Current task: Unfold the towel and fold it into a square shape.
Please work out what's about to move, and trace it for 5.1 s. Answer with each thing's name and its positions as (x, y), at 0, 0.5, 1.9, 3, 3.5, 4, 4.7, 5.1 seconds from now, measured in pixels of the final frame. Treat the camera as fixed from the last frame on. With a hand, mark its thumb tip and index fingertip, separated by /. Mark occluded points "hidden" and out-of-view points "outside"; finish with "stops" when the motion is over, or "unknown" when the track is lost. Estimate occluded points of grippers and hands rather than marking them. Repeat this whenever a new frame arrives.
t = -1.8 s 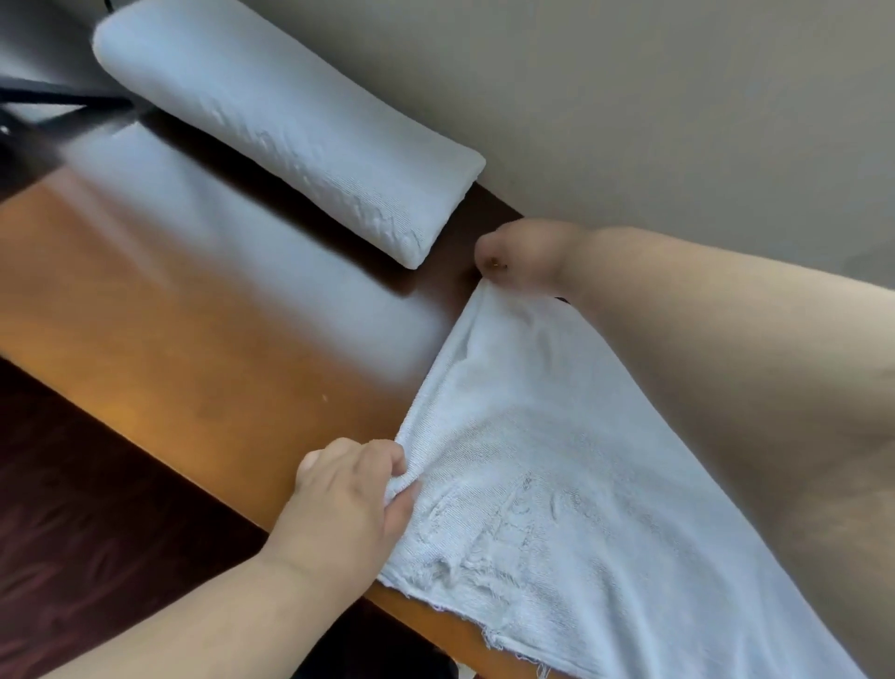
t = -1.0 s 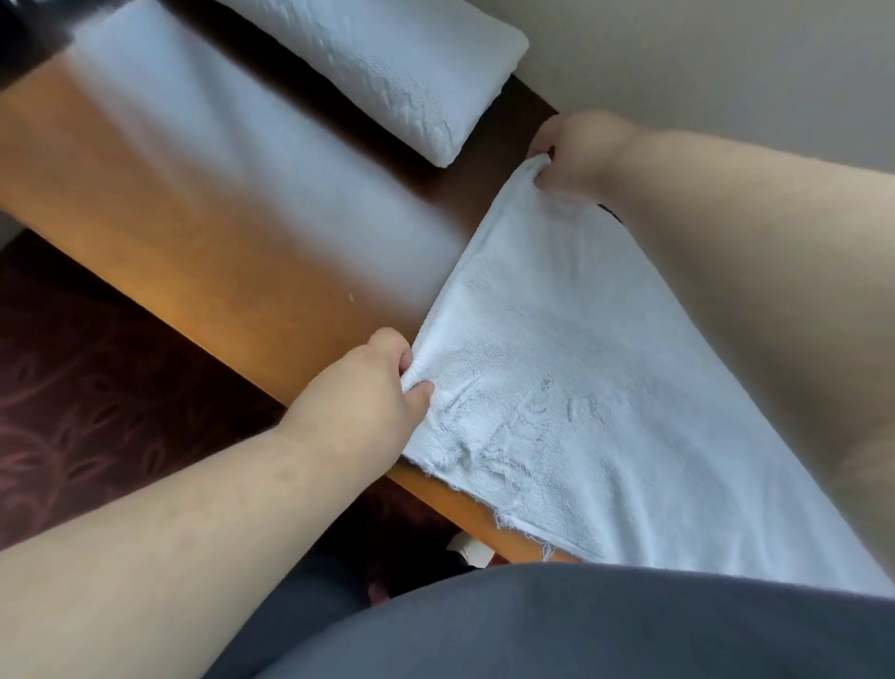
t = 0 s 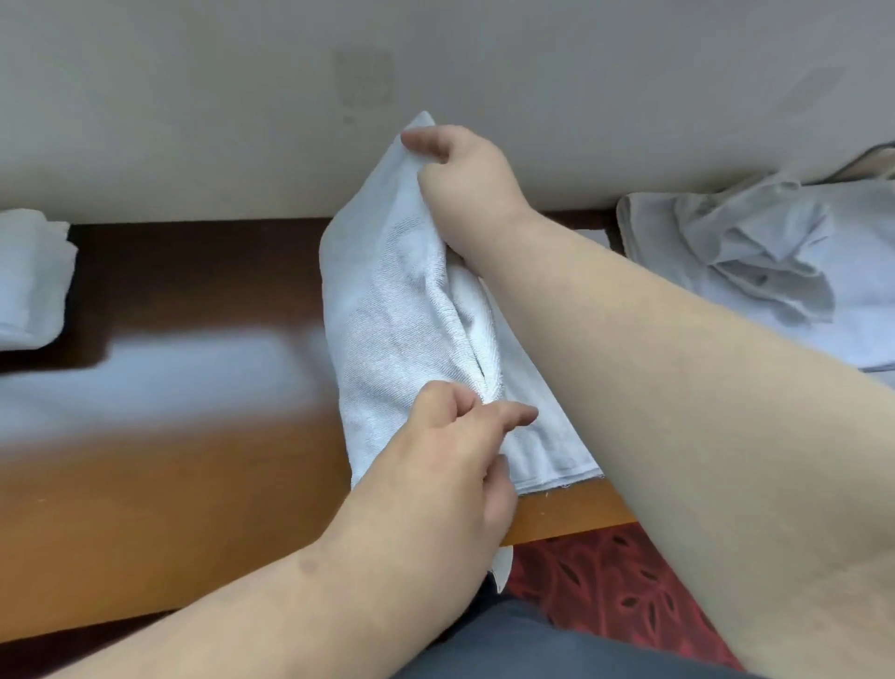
thick white bath towel: (427, 322) (556, 326) (417, 356) (424, 361) (409, 361) (397, 359) (403, 364) (403, 364)
left hand: (506, 454)/(539, 387) (719, 424)/(768, 375) (310, 422)/(290, 423) (288, 268)/(289, 287) (300, 277)/(241, 239) (363, 442)/(356, 375) (405, 348)/(407, 303) (355, 322)/(336, 277)
right hand: (445, 187)/(410, 141) (640, 238)/(623, 191) (477, 417)/(480, 372) (309, 499)/(268, 459) (336, 458)/(320, 413) (546, 425)/(549, 428) (420, 333)/(421, 298) (436, 306)/(446, 260)

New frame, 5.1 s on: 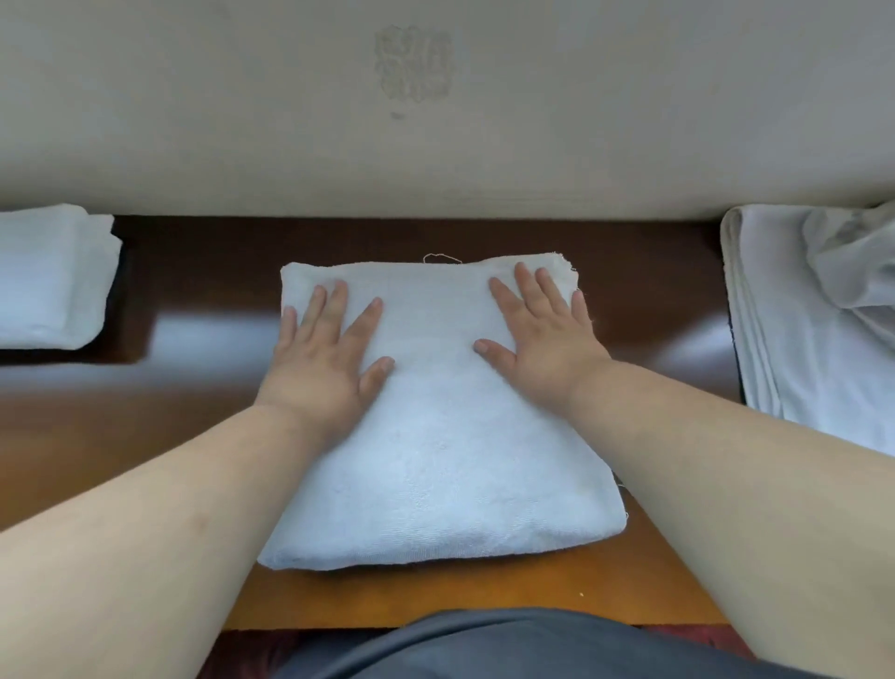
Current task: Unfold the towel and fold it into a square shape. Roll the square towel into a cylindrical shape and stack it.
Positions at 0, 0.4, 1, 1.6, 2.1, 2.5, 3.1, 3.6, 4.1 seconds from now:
thick white bath towel: (436, 403) (436, 403) (426, 443) (413, 531) (431, 417) (430, 390) (422, 392) stops
left hand: (383, 351)/(369, 294) (376, 516)/(374, 435) (239, 595)/(286, 536) (218, 655)/(246, 567) (221, 350)/(194, 316) (260, 331)/(260, 331) (417, 375)/(428, 319) (388, 375)/(371, 306) (392, 373)/(374, 304)
right hand: (478, 337)/(496, 278) (523, 511)/(525, 427) (517, 636)/(546, 525) (597, 669)/(583, 635) (614, 380)/(608, 380) (565, 331)/(577, 336) (447, 355)/(444, 301) (430, 378)/(468, 314) (434, 374)/(467, 313)

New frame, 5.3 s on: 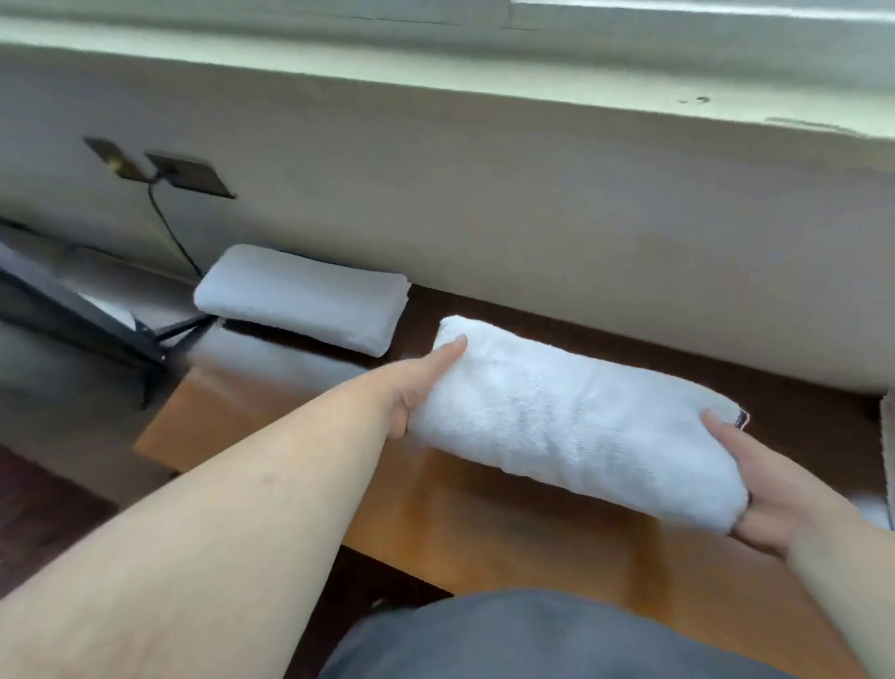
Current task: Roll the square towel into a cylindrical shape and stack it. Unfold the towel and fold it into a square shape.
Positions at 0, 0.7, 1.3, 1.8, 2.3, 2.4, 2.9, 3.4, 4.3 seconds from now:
thick white bath towel: (576, 426) (291, 268) (297, 277) stops
left hand: (471, 342)/(465, 381) (195, 205)/(210, 238) (227, 227)/(239, 256) (268, 243)/(276, 220) (281, 261)/(275, 228) (276, 255)/(271, 217) (296, 191)/(319, 148) (798, 289)/(840, 145) unknown
right hand: (697, 414)/(657, 427) (391, 266)/(397, 252) (370, 268)/(392, 279) (306, 260)/(320, 226) (304, 276)/(339, 253) (297, 264)/(336, 240) (328, 204)/(385, 168) (841, 370)/outside unknown

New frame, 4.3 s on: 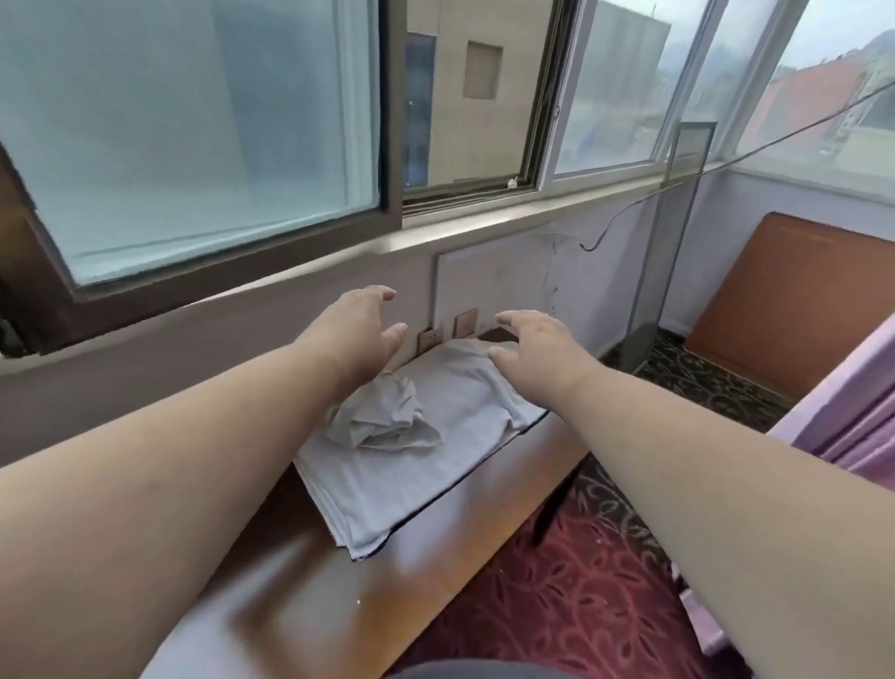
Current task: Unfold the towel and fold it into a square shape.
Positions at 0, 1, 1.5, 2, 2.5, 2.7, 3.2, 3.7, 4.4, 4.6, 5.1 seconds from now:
thin white hand towel: (385, 416) (393, 391) (378, 401) (351, 391) (251, 473) (122, 552) (42, 655) outside outside outside (7, 663)
left hand: (404, 324)/(389, 289) (414, 408)/(392, 387) (409, 396)/(410, 398) (359, 385)/(370, 385) (170, 481)/(180, 480) outside outside outside outside outside (162, 552)/(175, 576)
right hand: (491, 346)/(497, 314) (424, 388)/(404, 369) (413, 416)/(396, 408) (353, 380)/(366, 378) (150, 482)/(183, 462) (2, 577)/outside outside outside (161, 654)/(186, 612) (205, 635)/(217, 610) (176, 568)/(154, 554)

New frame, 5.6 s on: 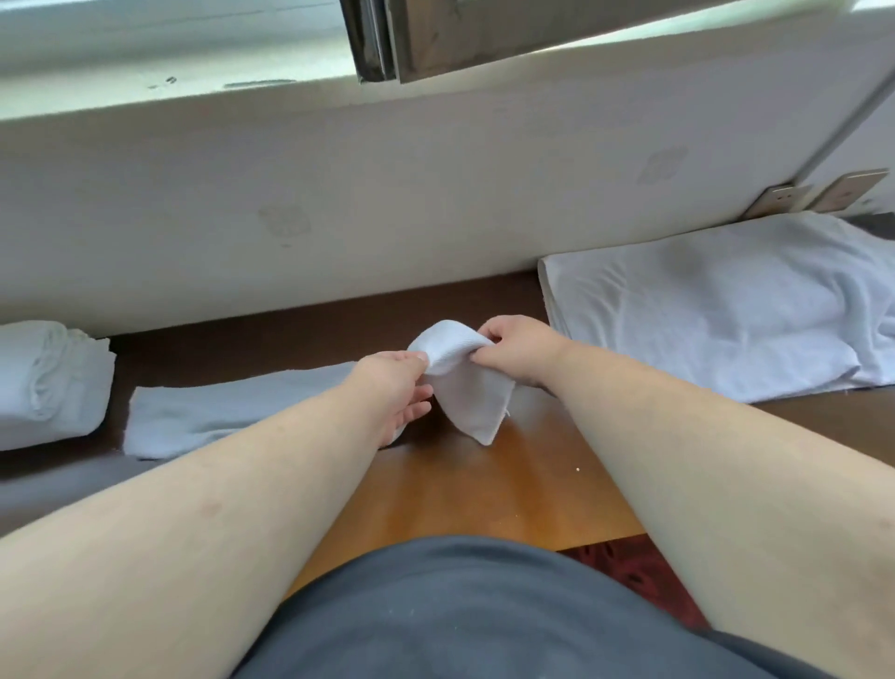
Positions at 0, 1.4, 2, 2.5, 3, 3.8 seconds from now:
thin white hand towel: (336, 385) (456, 410) (471, 384) (398, 389) (368, 398) (350, 366)
left hand: (423, 354)/(423, 356) (518, 340)/(514, 344) (504, 311)/(518, 259) (368, 393)/(368, 352) (213, 467)/(220, 424) (156, 520)/(191, 493)
right hand: (473, 353)/(475, 355) (558, 322)/(536, 296) (597, 356)/(593, 361) (601, 396)/(605, 398) (404, 363)/(416, 339) (210, 411)/(228, 383)

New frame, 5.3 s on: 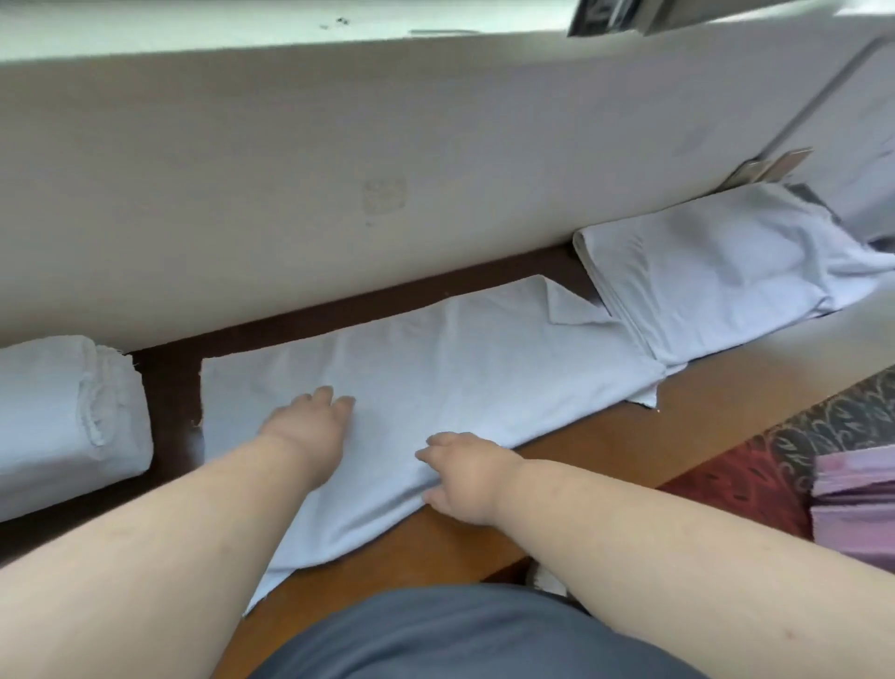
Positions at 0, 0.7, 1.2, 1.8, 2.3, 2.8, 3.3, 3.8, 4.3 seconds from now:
thin white hand towel: (413, 392) (413, 392) (420, 337) (454, 315) (522, 369) (541, 408) (549, 419) (536, 434) (471, 414)
left hand: (317, 432)/(346, 391) (550, 375)/(557, 349) (611, 306)/(598, 303) (607, 287)/(604, 284) (627, 215)/(622, 219) (645, 286)/(636, 262) (632, 286)/(629, 263) (616, 262)/(603, 269) (499, 232)/(477, 240)
right hand: (425, 488)/(421, 451) (654, 415)/(661, 401) (634, 403)/(637, 392) (648, 373)/(659, 375) (633, 380)/(627, 381) (707, 392)/(702, 392) (710, 399)/(701, 398) (692, 414)/(699, 414) (598, 458)/(606, 451)

